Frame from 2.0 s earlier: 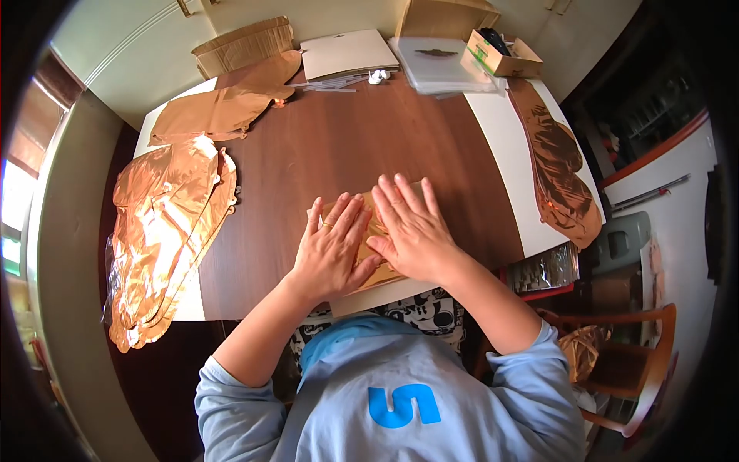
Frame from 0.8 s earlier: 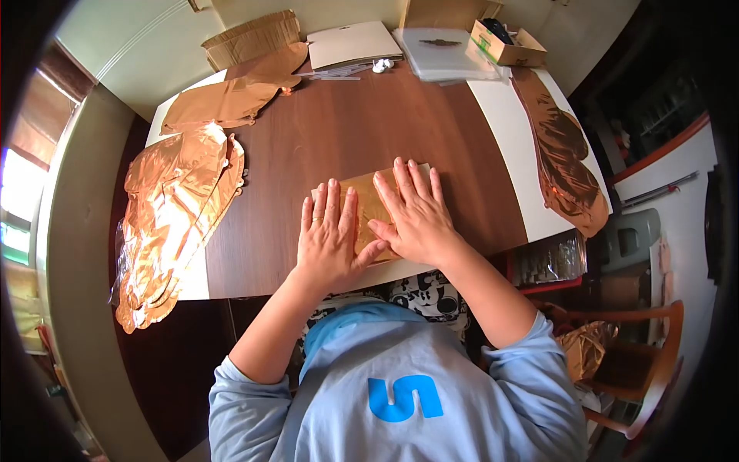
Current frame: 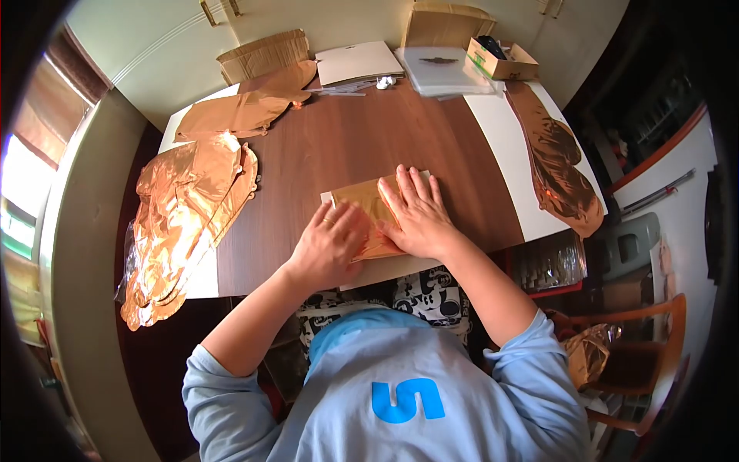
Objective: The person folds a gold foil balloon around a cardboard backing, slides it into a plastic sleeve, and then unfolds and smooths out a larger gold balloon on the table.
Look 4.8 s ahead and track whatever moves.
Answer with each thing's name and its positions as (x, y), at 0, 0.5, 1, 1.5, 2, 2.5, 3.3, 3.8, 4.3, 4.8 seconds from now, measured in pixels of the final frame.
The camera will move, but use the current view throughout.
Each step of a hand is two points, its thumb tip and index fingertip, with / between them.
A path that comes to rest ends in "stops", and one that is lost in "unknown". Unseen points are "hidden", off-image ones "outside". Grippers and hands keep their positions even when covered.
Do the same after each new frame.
folded gold foil balloon: (375, 217) (382, 214) (378, 208) (379, 211) (377, 216) (381, 227) (385, 222) (387, 230) (390, 213) (386, 224)
cardboard backing card: (381, 229) (381, 229) (416, 242) (424, 130) (379, 229) stops
small white ribbon roll: (385, 82) (385, 82) (385, 82) (385, 82) (385, 82) (385, 82) (380, 84) (448, 175) (408, 244) (374, 226)
left hand: (354, 255)/(366, 217) (351, 231)/(363, 201) (346, 229)/(359, 201) (340, 240)/(362, 204) (345, 244)/(359, 205) (356, 250)/(357, 220) (362, 237)/(363, 214) (365, 247)/(366, 224) (356, 224)/(369, 211) (361, 226)/(369, 213)
right hand: (379, 225)/(385, 179) (456, 264)/(459, 271) (475, 262)/(468, 268) (466, 171)/(471, 173) (442, 191)/(450, 189) (393, 195)/(381, 182) (380, 90)/(384, 87) (455, 185)/(461, 183) (421, 255)/(426, 246) (419, 268)/(410, 259)

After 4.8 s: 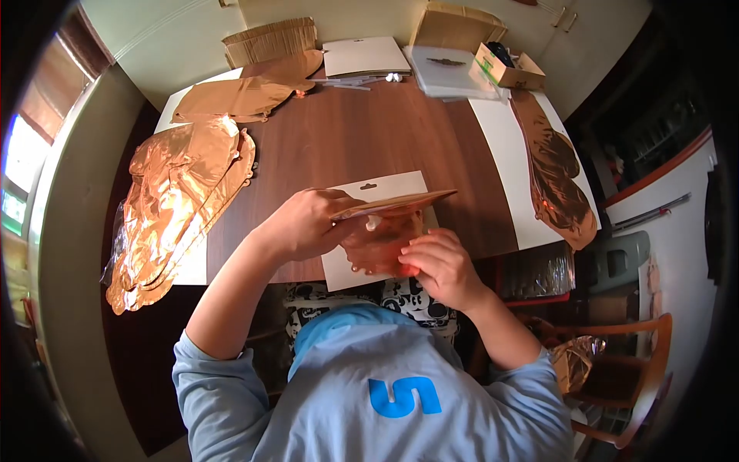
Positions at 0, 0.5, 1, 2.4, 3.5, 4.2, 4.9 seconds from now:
folded gold foil balloon: (385, 222) (385, 215) (372, 227) (377, 229) (380, 230) (374, 235) (374, 236)
left hand: (359, 223)/(368, 210) (355, 246)/(381, 215) (364, 278)/(375, 225) (357, 252)/(347, 191) (336, 199)/(341, 207) (340, 202)/(338, 226) (359, 217)/(345, 212)
right hand: (414, 269)/(406, 259) (412, 214)/(426, 195) (386, 230)/(388, 188) unknown

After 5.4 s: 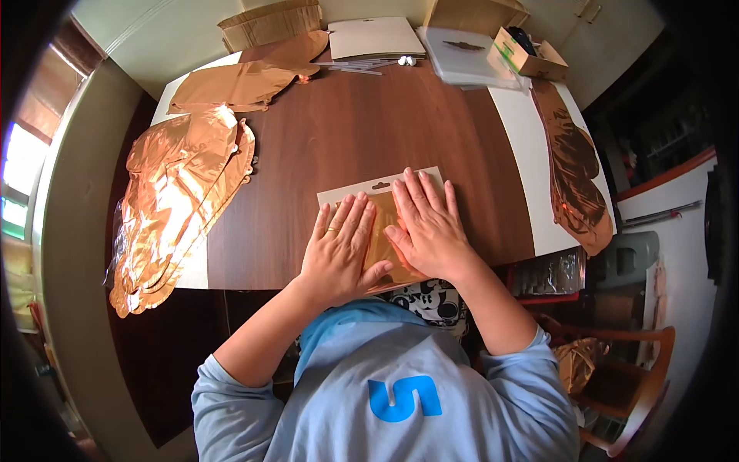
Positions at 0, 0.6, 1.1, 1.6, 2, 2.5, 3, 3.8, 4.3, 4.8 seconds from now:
folded gold foil balloon: (382, 237) (385, 238) (387, 238) (387, 241) (394, 238) (399, 239) (400, 254) (436, 261) (509, 224) (510, 218)
cardboard backing card: (383, 231) (386, 230) (386, 230) (385, 234) (392, 230) (397, 231) (400, 245) (437, 252) (506, 219) (508, 213)
right hand: (390, 228)/(402, 181) (385, 241)/(401, 189) (391, 241)/(401, 189) (394, 245)/(411, 192) (389, 322)/(402, 268) (449, 308)/(462, 286) (421, 287)/(402, 281) (445, 289)/(440, 302) (515, 253)/(517, 251) (521, 247)/(515, 247)

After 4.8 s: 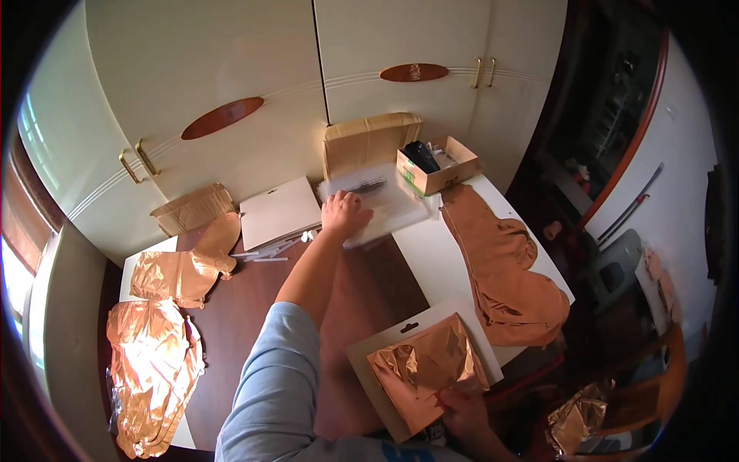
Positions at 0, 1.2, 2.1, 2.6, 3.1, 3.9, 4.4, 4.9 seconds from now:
folded gold foil balloon: (427, 370) (397, 439) (399, 427) (398, 432) (377, 426) outside outside (326, 434)
cardboard backing card: (425, 365) (390, 437) (392, 425) (393, 427) (374, 421) outside outside (325, 431)
clear plastic sleeve: (379, 202) (361, 364) (339, 377) (337, 377) (338, 391) (343, 448) outside (324, 430)
left hand: (363, 208)/(358, 204) (341, 381)/(340, 370) (345, 410)/(338, 406) (337, 414)/(329, 410) (309, 409)/(291, 386) outside outside outside/(273, 436)
right hand: (444, 392)/(438, 393) (420, 449)/(411, 433) (417, 441)/(413, 416) (417, 447)/(416, 445) (393, 446)/(388, 444) (422, 448)/(400, 425) outside/(380, 457) outside/(392, 418)

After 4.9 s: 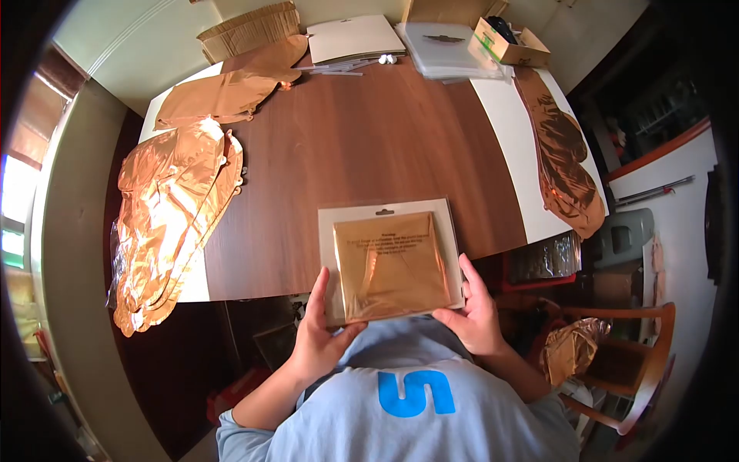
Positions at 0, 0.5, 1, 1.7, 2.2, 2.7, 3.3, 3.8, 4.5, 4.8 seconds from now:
folded gold foil balloon: (389, 266) (389, 253) (394, 245) (395, 235) (398, 240) (397, 241) (389, 233) (383, 229) (376, 217) (376, 217)
cardboard backing card: (389, 261) (388, 248) (389, 240) (394, 230) (393, 235) (393, 235) (387, 229) (383, 225) (376, 212) (376, 212)
clear plastic sleeve: (389, 259) (389, 247) (391, 241) (395, 231) (395, 235) (395, 235) (390, 229) (385, 225) (375, 213) (375, 213)
thin translucent straw: hidden hidden hidden hidden hidden hidden hidden hidden (341, 72) (350, 104)
left hand: (363, 325)/(323, 267) (352, 311)/(306, 255) (406, 237)/(388, 184) (377, 294)/(361, 246) (415, 223)/(385, 174) (362, 208)/(350, 178) (379, 295)/(382, 251) (365, 287)/(376, 255) (389, 274)/(398, 238) (386, 274)/(393, 247)
right hand: (435, 313)/(463, 253) (443, 302)/(458, 268) (418, 294)/(404, 289) (420, 283)/(411, 284) (423, 284)/(413, 279) (425, 284)/(416, 283) (442, 275)/(420, 281) (440, 264)/(428, 270) (358, 79)/(367, 74) (365, 110)/(370, 107)

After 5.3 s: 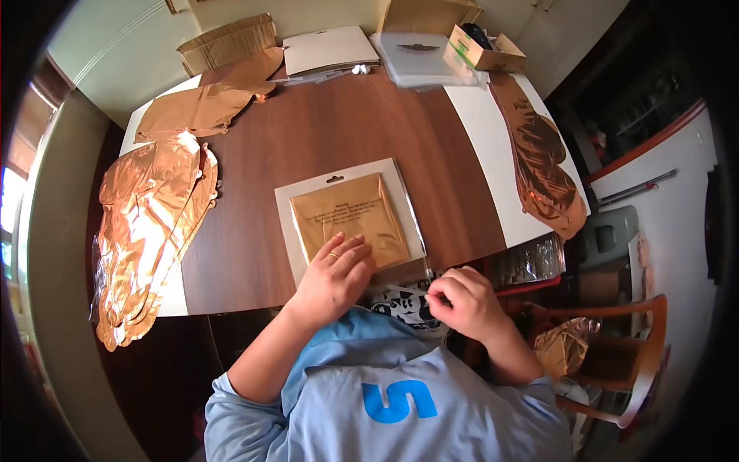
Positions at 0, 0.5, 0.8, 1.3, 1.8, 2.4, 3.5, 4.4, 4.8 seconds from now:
folded gold foil balloon: (349, 225) (349, 225) (349, 225) (349, 225) (349, 225) (349, 225) (349, 225) (352, 241) (353, 238)
cardboard backing card: (348, 221) (348, 221) (348, 221) (348, 221) (348, 221) (348, 221) (348, 221) (350, 237) (353, 233)
clear plastic sleeve: (351, 222) (354, 227) (354, 225) (356, 223) (356, 222) (355, 222) (345, 236) (353, 239) (355, 234)
thin translucent straw: (425, 260) (416, 228) (416, 223) (416, 223) (416, 223) (416, 223) (416, 223) (419, 235) (419, 228)
left hand: (366, 272)/(371, 263) (373, 274)/(374, 265) (374, 274)/(374, 265) (389, 282)/(405, 265) (387, 293)/(405, 266) (392, 297)/(404, 266) (274, 369)/(273, 372) (312, 300)/(310, 290) (292, 285)/(276, 240)
right hand: (432, 294)/(438, 295) (421, 275)/(427, 246) (415, 254)/(424, 251) (428, 276)/(432, 268) (437, 282)/(440, 271) (419, 311)/(427, 306) (416, 283)/(424, 277) (408, 286)/(415, 276) (407, 267)/(413, 243)

